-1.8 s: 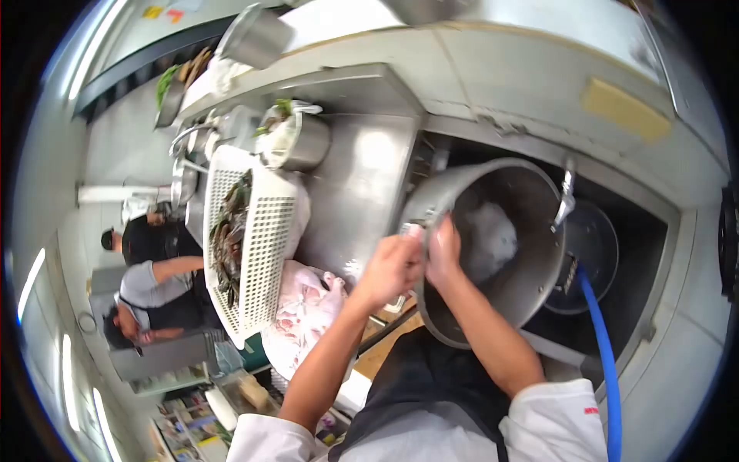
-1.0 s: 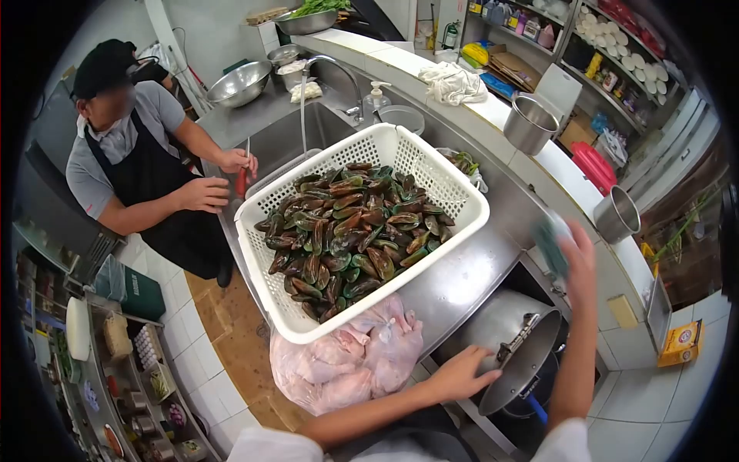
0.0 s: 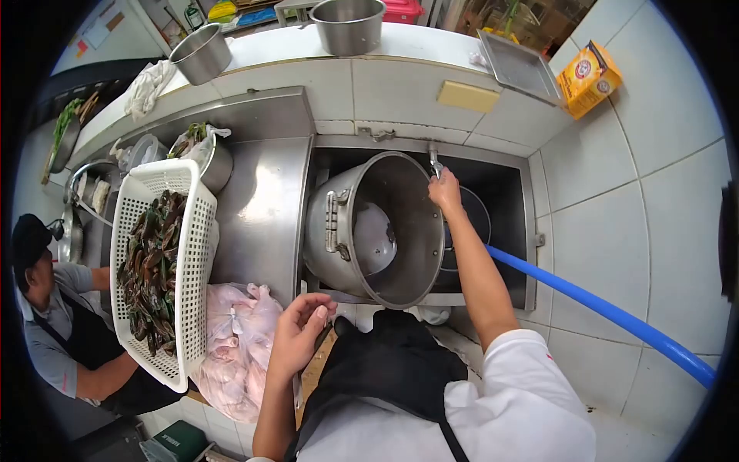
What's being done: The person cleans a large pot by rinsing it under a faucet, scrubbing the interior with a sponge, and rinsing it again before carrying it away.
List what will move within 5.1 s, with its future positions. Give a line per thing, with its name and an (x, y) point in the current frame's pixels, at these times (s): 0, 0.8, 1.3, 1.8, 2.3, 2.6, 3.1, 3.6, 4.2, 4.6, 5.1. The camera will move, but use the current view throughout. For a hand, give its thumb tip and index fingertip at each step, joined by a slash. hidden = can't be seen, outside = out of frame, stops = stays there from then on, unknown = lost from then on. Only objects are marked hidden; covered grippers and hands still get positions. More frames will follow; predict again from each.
large metal stockpot: (381, 230) (381, 230) (381, 230) (381, 230) (382, 230) (388, 225) (397, 234) (409, 258) (437, 249) (444, 241) (451, 240)
left hand: (327, 306)/(331, 296) (350, 280)/(348, 276) (355, 287)/(352, 283) (359, 279)/(354, 275) (342, 199)/(343, 212) (357, 167)/(358, 186) (331, 135)/(334, 147) (336, 178)/(339, 190) (391, 185)/(381, 177) (436, 246)/(454, 237) (374, 272)/(388, 270)
right hand: (432, 172)/(442, 165) (427, 188)/(419, 186) (422, 185)/(408, 190) (424, 169)/(404, 169) (441, 218)/(446, 217) (460, 227)/(456, 232) (507, 233)/(499, 235) (524, 234)/(514, 234) (536, 247)/(528, 243) (513, 299)/(522, 293) (513, 296)/(519, 295)

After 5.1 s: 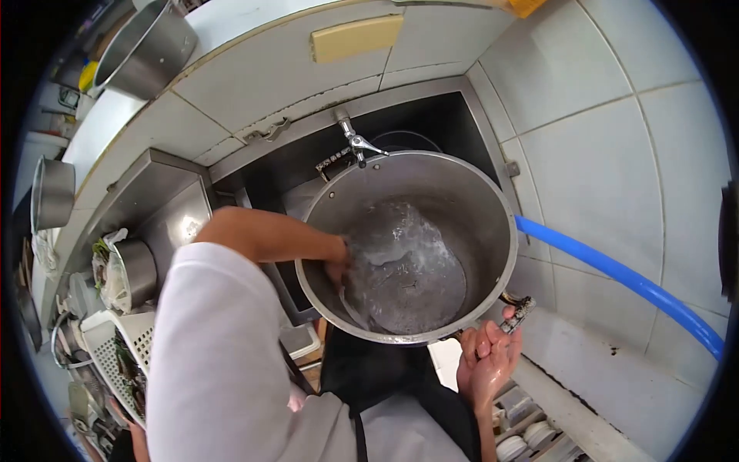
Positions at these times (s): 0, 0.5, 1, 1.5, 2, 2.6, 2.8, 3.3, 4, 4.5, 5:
large metal stockpot: (406, 247) (407, 254) (388, 288) (370, 291) (380, 356) (393, 395) (370, 342) (343, 314) (330, 308) (308, 382) (410, 432)
left hand: (339, 287)/(354, 270) (327, 194)/(314, 162) (272, 220)/(274, 229) (218, 218)/(222, 227) (213, 261)/(226, 274) (299, 290)/(287, 278) (307, 258)/(315, 246) (317, 234)/(331, 225) (324, 204)/(353, 199) (288, 238)/(318, 250) (272, 360)/(283, 365)
right hand: (504, 321)/(512, 311) (496, 305)/(508, 294) (534, 234)/(526, 226) (486, 205)/(481, 208) (504, 307)/(505, 304) outside (388, 425)/(379, 392) (289, 365)/(292, 309) (218, 392)/(208, 344) outside (570, 324)/(565, 308)

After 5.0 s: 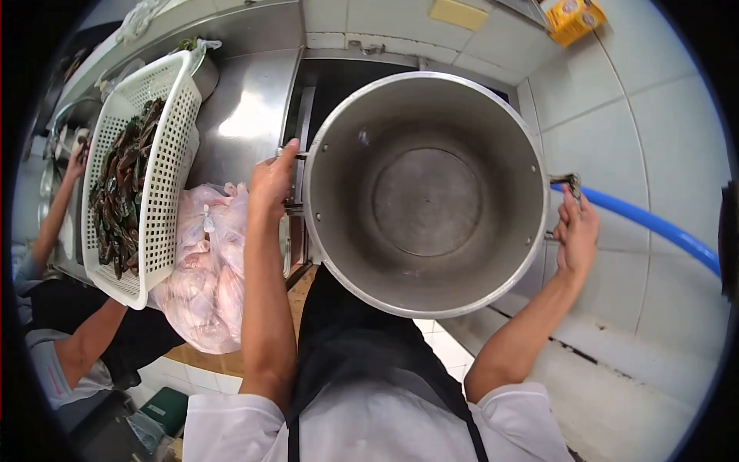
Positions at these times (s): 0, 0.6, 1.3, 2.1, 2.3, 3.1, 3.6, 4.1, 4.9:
large metal stockpot: (425, 194) (386, 205) (386, 155) (394, 92) (392, 94) (386, 94) (386, 88) stops
left hand: (298, 140)/(295, 165) (273, 186)/(274, 208) (299, 59)/(310, 65) (338, 73)/(336, 96) (336, 80)/(337, 103) (346, 86)/(346, 109) stops
right hand: (571, 189)/(565, 184) (499, 166)/(511, 155) (456, 122)/(460, 130) (438, 114)/(440, 106) (394, 103)/(386, 109) (340, 169)/(322, 178) (359, 168)/(355, 162) (397, 155)/(387, 142) (310, 168)/(305, 169)

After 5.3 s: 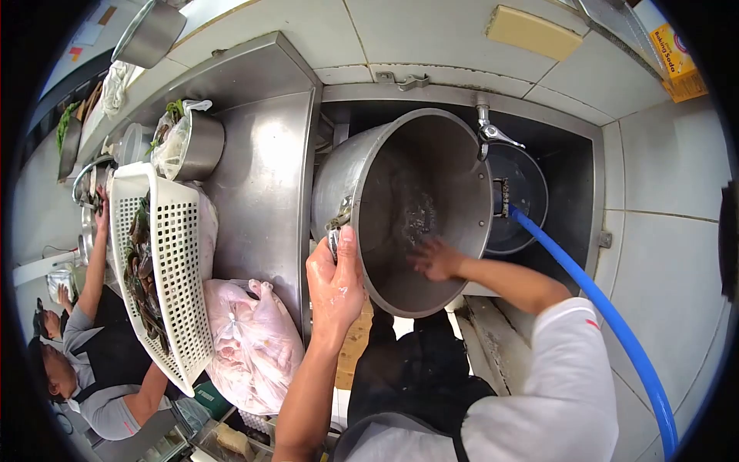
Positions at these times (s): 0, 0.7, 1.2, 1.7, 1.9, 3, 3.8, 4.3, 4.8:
large metal stockpot: (408, 211) (411, 208) (410, 209) (407, 208) (406, 209) (401, 216) (391, 217) (403, 226) (404, 247)
right hand: (415, 273)/(410, 259) (403, 238)/(399, 228) (377, 173)/(387, 160) (431, 115)/(403, 114) (419, 168)/(417, 161) (445, 203)/(435, 180) (378, 251)/(376, 244) (477, 131)/(458, 120) (475, 150)/(479, 177)

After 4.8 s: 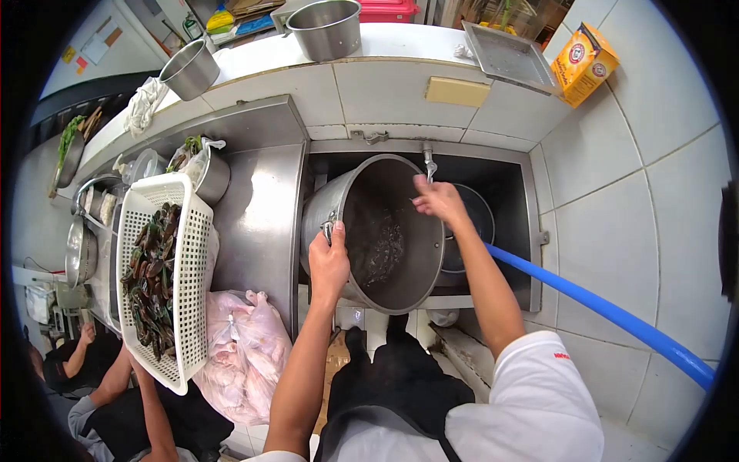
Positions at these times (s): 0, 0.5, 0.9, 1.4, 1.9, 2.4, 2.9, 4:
large metal stockpot: (376, 233) (388, 225) (399, 241) (398, 251) (404, 282) (424, 301) (410, 293) (408, 280)
left hand: (340, 220)/(344, 245) (341, 177)/(346, 200) (324, 141)/(327, 157) (337, 141)/(324, 155) (359, 185)/(350, 204) (382, 249)/(377, 245) (389, 246)/(387, 250) (402, 250)/(396, 244)
right hand: (421, 175)/(427, 198) (467, 200)/(460, 211) (490, 224)/(479, 231) (506, 263)/(494, 266) (535, 318)/(512, 323) (475, 325)/(477, 319) (369, 268)/(392, 247) (268, 263)/(306, 225)

